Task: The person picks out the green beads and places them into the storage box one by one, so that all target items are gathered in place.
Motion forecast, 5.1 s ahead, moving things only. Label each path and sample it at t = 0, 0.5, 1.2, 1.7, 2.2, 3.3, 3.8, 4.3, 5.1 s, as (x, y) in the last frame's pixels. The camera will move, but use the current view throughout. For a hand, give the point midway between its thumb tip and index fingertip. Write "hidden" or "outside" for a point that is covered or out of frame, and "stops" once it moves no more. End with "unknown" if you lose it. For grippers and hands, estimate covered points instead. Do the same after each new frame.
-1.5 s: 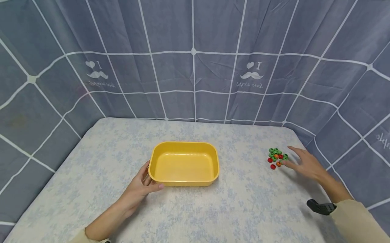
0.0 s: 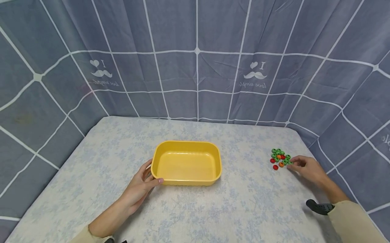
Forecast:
green bead: (289, 163) (281, 158) (258, 150) (242, 148) (228, 145) (196, 143) (176, 141) (164, 160) (164, 160)
right hand: (287, 164) (279, 158) (257, 152) (241, 150) (227, 148) (195, 145) (178, 144) (171, 143) (189, 142)

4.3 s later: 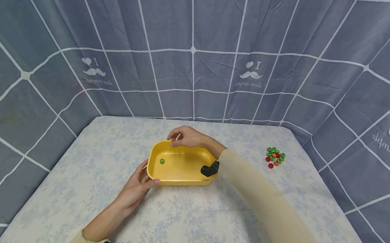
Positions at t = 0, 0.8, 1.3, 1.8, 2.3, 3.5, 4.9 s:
right hand: (167, 144) (186, 142) (198, 142) (211, 143) (225, 143) (264, 143) (281, 156)

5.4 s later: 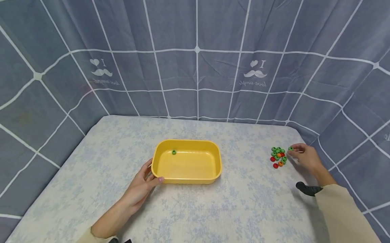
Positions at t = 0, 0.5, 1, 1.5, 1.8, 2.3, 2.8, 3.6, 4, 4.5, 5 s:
green bead: (291, 148) (274, 144) (250, 140) (230, 139) (220, 138) (202, 138) (188, 139) (180, 158) stops
right hand: (287, 149) (271, 146) (247, 142) (227, 142) (217, 141) (200, 141) (185, 141) (185, 140) (192, 140) (201, 141) (213, 140)

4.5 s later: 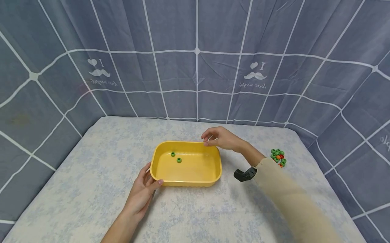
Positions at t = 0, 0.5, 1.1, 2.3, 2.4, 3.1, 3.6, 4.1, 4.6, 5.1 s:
green bead: (284, 161) (284, 161) (284, 161) (284, 161) (284, 161) (284, 160) (284, 154) (273, 150) (257, 147) (237, 146)
right hand: (201, 143) (213, 142) (234, 141) (280, 150) (283, 153) (280, 162) (280, 156) (269, 151) (253, 148) (234, 148)

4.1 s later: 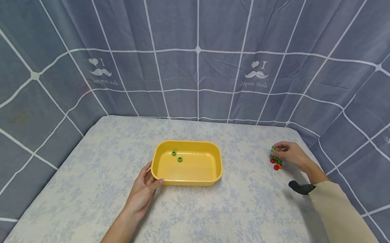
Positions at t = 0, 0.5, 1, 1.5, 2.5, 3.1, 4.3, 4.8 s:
green bead: (274, 149) (257, 146) (238, 145) (223, 143) (191, 141) (174, 159) stops
right hand: (270, 151) (254, 147) (235, 147) (220, 146) (189, 143) (177, 142) (195, 138) (209, 139)

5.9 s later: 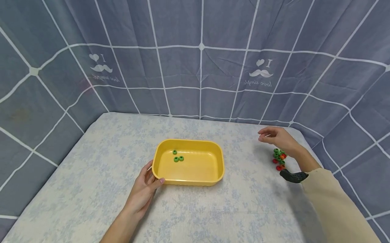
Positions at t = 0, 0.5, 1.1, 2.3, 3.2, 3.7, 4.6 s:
green bead: (286, 154) (286, 154) (286, 154) (287, 151) (266, 141) (248, 137) (217, 135)
right hand: (257, 136) (274, 140) (286, 146) (284, 152) (261, 142) (244, 139) (212, 138)

